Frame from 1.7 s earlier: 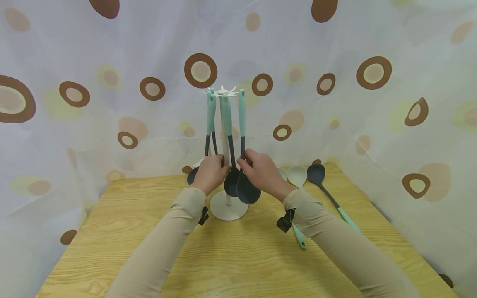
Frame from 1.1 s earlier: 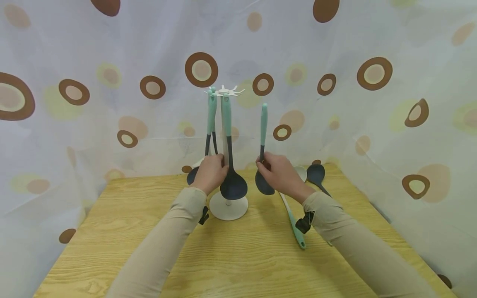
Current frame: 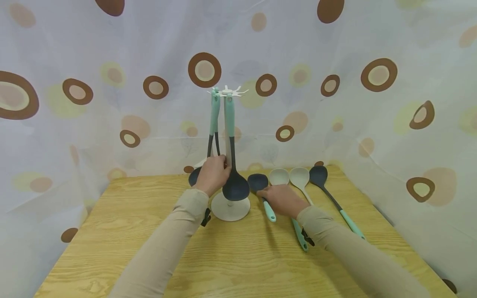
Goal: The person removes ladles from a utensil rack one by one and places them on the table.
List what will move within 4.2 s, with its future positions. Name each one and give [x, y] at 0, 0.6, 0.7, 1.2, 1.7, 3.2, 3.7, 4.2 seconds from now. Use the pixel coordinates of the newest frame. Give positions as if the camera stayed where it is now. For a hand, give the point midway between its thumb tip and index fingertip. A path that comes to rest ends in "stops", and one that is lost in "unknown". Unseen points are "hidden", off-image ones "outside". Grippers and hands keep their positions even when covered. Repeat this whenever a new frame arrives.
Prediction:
dark ladle with mint handle: [264, 199] [268, 205] [268, 206] [267, 213] stops
right hand: [267, 196] [270, 199] [269, 198] [270, 202] [265, 194] [238, 179] stops

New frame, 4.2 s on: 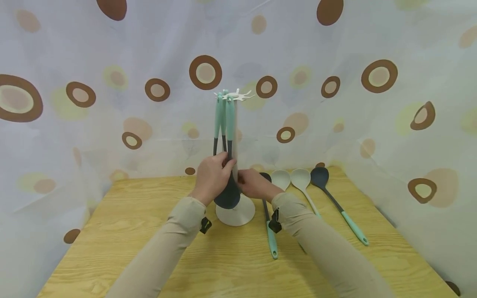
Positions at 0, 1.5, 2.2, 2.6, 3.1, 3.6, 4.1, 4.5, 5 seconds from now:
dark ladle with mint handle: [230, 152] [165, 198] [153, 209] [151, 220] [148, 226] [145, 227] [140, 222] stops
left hand: [238, 164] [178, 200] [160, 207] [159, 212] [162, 215] [158, 216] [151, 212] stops

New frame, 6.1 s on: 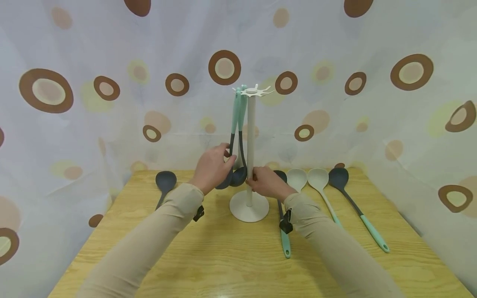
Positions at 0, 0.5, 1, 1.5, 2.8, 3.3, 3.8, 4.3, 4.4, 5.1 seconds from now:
dark ladle with mint handle: [232, 141] [231, 141] [224, 138] [208, 153] [196, 208] [195, 220] [194, 220] [186, 219] [186, 218] [182, 213]
left hand: [239, 152] [238, 152] [234, 150] [220, 161] [203, 202] [201, 210] [203, 209] [199, 204] [198, 203] [194, 201]

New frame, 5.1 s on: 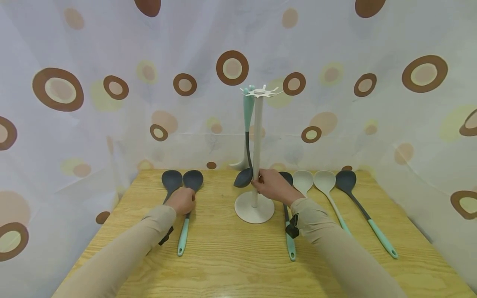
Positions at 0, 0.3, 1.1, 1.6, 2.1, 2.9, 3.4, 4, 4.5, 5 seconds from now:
dark ladle with mint handle: [247, 137] [247, 137] [247, 137] [252, 142] [249, 141] [224, 143] [218, 166] [221, 200] [220, 214] [217, 225]
left hand: [199, 201] [202, 198] [251, 162] [260, 158] [258, 156] [239, 159] [230, 178] [227, 195] [227, 204] [224, 209]

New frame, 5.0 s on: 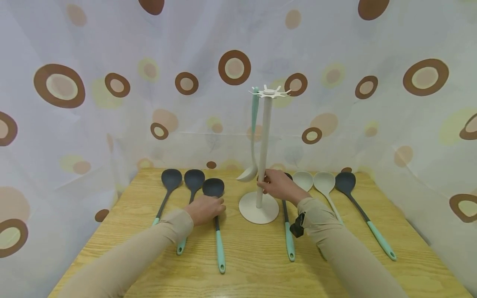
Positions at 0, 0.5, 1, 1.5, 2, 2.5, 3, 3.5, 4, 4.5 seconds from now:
dark ladle with mint handle: [217, 224] [217, 224] [212, 220] [213, 215] stops
left hand: [224, 208] [225, 216] [223, 211] [224, 205] [224, 204] [231, 192] [248, 164] [261, 149] [262, 152] [256, 148]

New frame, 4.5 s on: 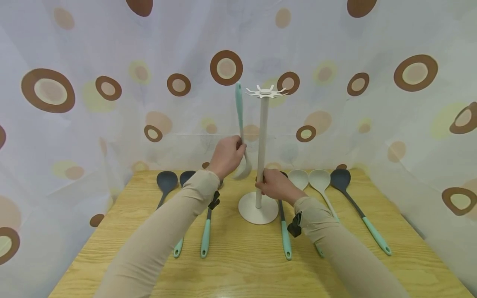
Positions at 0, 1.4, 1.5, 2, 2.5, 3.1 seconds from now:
white ladle with mint handle: [241, 134] [237, 195] [237, 199] [234, 214] stops
left hand: [250, 148] [244, 192] [244, 194] [242, 202] stops

